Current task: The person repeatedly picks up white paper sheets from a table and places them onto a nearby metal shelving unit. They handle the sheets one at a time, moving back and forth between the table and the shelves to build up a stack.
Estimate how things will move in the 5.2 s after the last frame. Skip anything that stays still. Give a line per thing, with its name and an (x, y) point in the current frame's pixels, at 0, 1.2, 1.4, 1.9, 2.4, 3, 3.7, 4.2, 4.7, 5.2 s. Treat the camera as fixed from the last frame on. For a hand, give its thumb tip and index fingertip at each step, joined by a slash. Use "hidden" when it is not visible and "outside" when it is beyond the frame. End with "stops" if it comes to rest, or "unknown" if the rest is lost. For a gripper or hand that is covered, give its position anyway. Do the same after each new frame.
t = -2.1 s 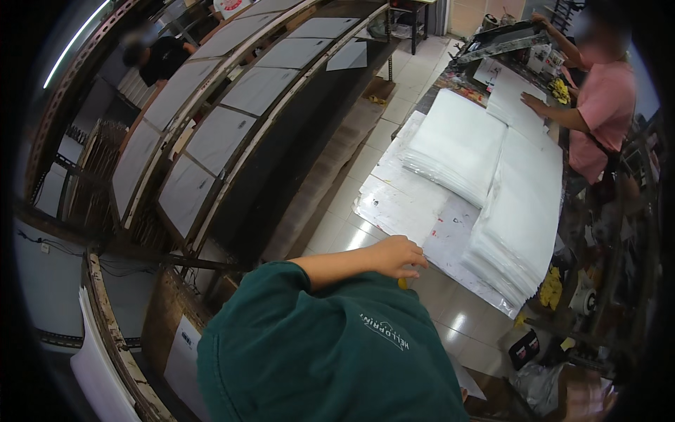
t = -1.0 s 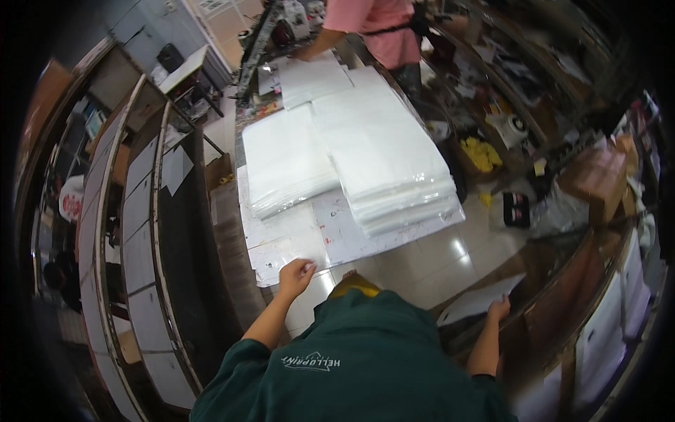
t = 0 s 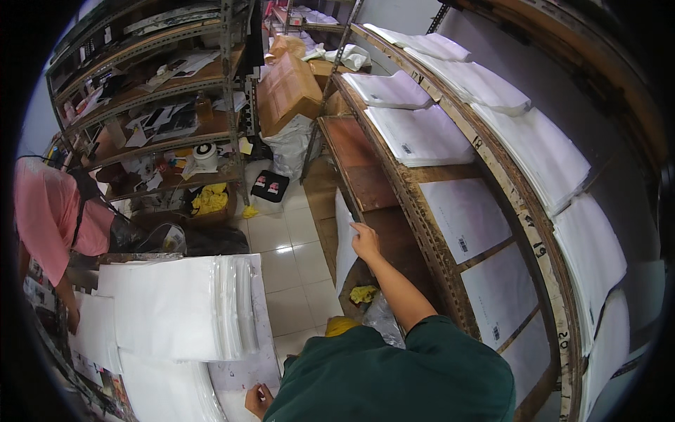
white printed sheet: (344, 241) (319, 201) (319, 198) (316, 179) (312, 181) (307, 192) (330, 206) (295, 208) (283, 211) (357, 85)
white printed sheet: hidden hidden hidden hidden hidden hidden hidden (70, 347) (137, 326) (136, 319)
left hand: (259, 385)/(255, 385) (262, 226)/(259, 223) (305, 175)/(302, 163) (457, 86)/(465, 88) (456, 93)/(467, 95) (454, 92)/(466, 90) (266, 264)/(257, 255) (192, 340)/(179, 344) (154, 353)/(147, 350) (127, 352)/(124, 349)
right hand: (358, 236)/(351, 224) (333, 190)/(328, 183) (331, 190)/(325, 183) (334, 181)/(329, 173) (331, 178)/(326, 169) (328, 179)/(323, 172) (339, 186)/(334, 181) (304, 190)/(297, 184) (294, 178)/(282, 167) (402, 24)/(397, 9)

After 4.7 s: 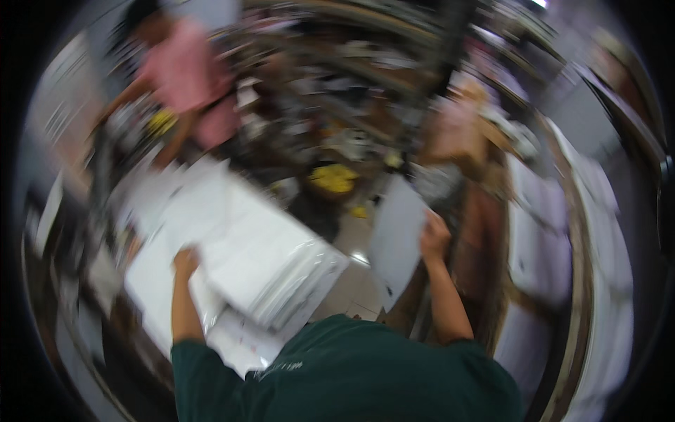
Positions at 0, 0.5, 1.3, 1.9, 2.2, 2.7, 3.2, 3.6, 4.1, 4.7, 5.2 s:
white printed sheet: (397, 241) (524, 184) (600, 236) (613, 224) stops
white printed sheet: (200, 227) (203, 222) (246, 174) (343, 173) (401, 192) (410, 203) (436, 223) (445, 199) (432, 177) (453, 128) (578, 146)
white printed sheet: hidden hidden hidden hidden hidden hidden hidden (154, 190) (184, 208) (316, 164) (395, 151)
left hand: (193, 254)/(190, 247) (172, 234)/(171, 230) (221, 163)/(222, 140) (332, 153)/(338, 123) (410, 137)/(404, 116) (420, 158)/(398, 148) (370, 238)/(355, 219) (266, 231)/(250, 221) (195, 220)/(194, 214) (299, 175)/(293, 175) (361, 155)/(357, 154)
right hand: (428, 224)/(425, 208) (583, 147)/(586, 128) (635, 270)/(640, 266) (643, 219)/(647, 223) (545, 108)/(542, 92) (436, 192)/(431, 173) (461, 194)/(461, 172) (471, 183)/(471, 158) (460, 161)/(460, 137) (496, 101)/(502, 76) (620, 163)/(628, 160)

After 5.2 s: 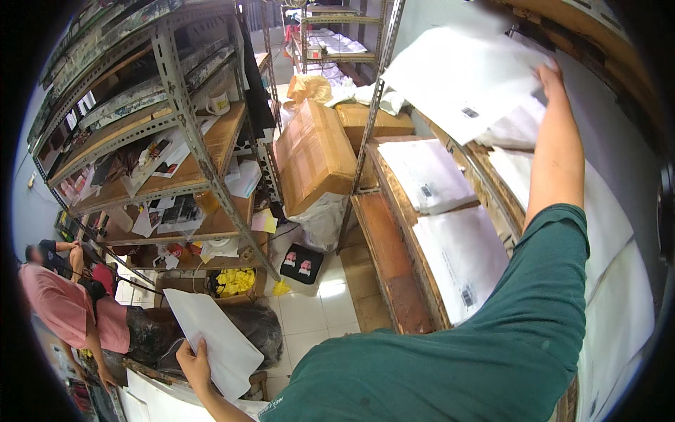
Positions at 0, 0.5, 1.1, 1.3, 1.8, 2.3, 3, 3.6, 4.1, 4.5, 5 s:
white printed sheet: (464, 79) (479, 109) (500, 109) stops
white printed sheet: (216, 340) (229, 316) (221, 310) (231, 323) (224, 320) (225, 322) (235, 327) (365, 186) (430, 170) stops
white printed sheet: hidden hidden hidden hidden hidden hidden outside (141, 412) (169, 385) (197, 342) (240, 300)
left hand: (201, 341)/(200, 338) (207, 318)/(206, 314) (202, 306)/(176, 288) (214, 290)/(200, 279) (188, 294)/(171, 290) (195, 331)/(173, 324) outside outside (124, 369)/(109, 371) (145, 326)/(138, 327) (192, 281)/(176, 276)
right hand: (536, 66)/(543, 55) (540, 110)/(549, 105) (487, 22)/(501, 17) (338, 25)/(334, 12) (251, 336)/(233, 329) (214, 286)/(197, 275) (282, 299)/(248, 283) (439, 164)/(443, 142) (489, 180)/(495, 171) (482, 180)/(488, 171) (341, 248)/(335, 231)

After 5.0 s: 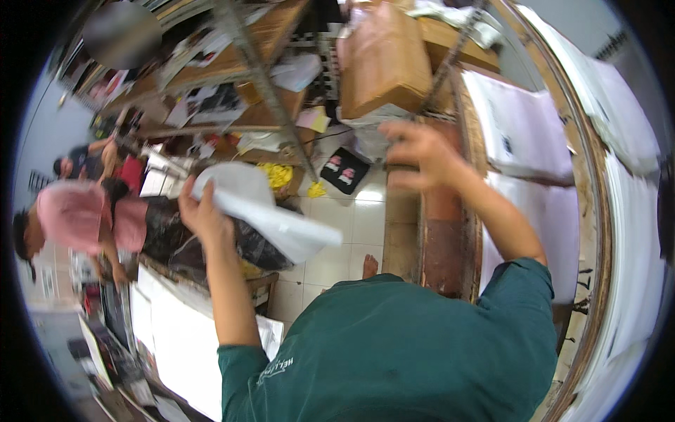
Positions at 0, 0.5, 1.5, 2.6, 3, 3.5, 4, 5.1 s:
white printed sheet: (264, 211) (233, 221) (261, 269) (345, 286) (529, 244) (524, 247) (533, 271) (533, 271)
white printed sheet: hidden hidden hidden (167, 306) (160, 312) (206, 326) (258, 350) (304, 397)
left hand: (211, 183)/(195, 176) (186, 203)/(173, 204) (206, 338)/(197, 335) (151, 326)/(153, 325) (154, 324)/(152, 320) (177, 343)/(172, 335) (218, 356)/(214, 347) (280, 394)/(259, 351)
right hand: (398, 180)/(398, 158) (312, 220)/(299, 218) (307, 209)/(284, 189) (475, 212)/(497, 174) (578, 264)/(579, 262) (564, 254)/(569, 251) (544, 239)/(553, 234) (339, 398)/(330, 397)

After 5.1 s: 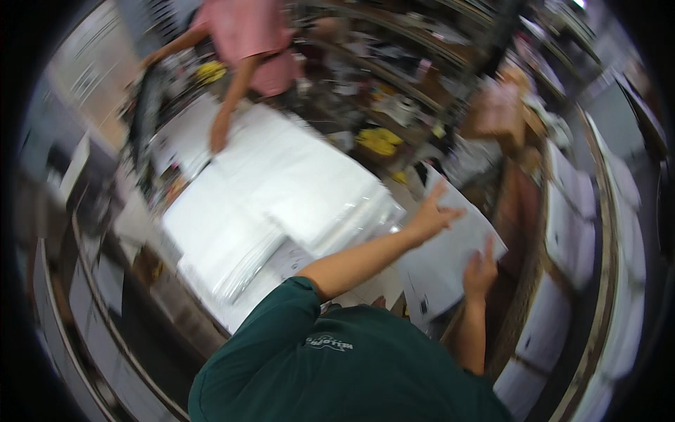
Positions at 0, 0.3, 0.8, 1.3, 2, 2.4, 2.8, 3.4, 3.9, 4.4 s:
white printed sheet: (448, 248) (441, 255) (448, 261) (463, 301) (443, 329) (417, 316) (386, 322) (375, 344) (394, 345) (536, 312)
white printed sheet: hidden hidden hidden hidden hidden hidden hidden (174, 135) (240, 162) (233, 242)
left hand: (463, 211)/(444, 181) (369, 251)/(365, 228) (307, 261)/(298, 245) (344, 303)/(345, 285) (298, 343)/(294, 328) (247, 305)/(236, 289) (224, 218)/(208, 203) (204, 198)/(176, 182) (232, 188)/(229, 180) (214, 260)/(206, 256)
right hand: (477, 255)/(488, 235) (494, 259)/(512, 233) (490, 262)/(508, 233) (487, 307)/(507, 284) (458, 322)/(478, 301) (451, 306)/(467, 287) (448, 327)/(470, 302) (434, 357)/(458, 336) (439, 346)/(465, 318) (562, 351)/(564, 348)

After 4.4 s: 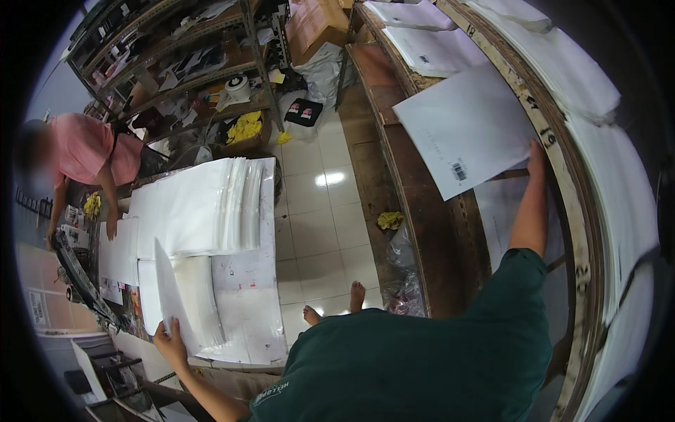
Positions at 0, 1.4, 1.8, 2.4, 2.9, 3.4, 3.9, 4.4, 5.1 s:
white printed sheet: (466, 129) (484, 133) stops
white printed sheet: (172, 295) (269, 232) (308, 201) (316, 265) (303, 288) (302, 298) (511, 216) (506, 215) (525, 263)
white printed sheet: hidden hidden hidden hidden (97, 271) (154, 247) (157, 294) (166, 308) (213, 306)
left hand: (172, 319)/(169, 322) (241, 237)/(236, 228) (299, 192)/(278, 168) (289, 255)/(270, 230) (169, 305)/(139, 309) (166, 272)/(164, 271) (166, 317)/(161, 315) (156, 338)/(148, 333) (174, 310)/(161, 281)
right hand: (531, 141)/(532, 137) (497, 141)/(509, 129) (337, 268)/(332, 250) (372, 222)/(357, 195) (370, 228)/(350, 195) (403, 252)/(407, 203) (564, 236)/(573, 233) (553, 232)/(560, 228) (530, 214)/(536, 201)

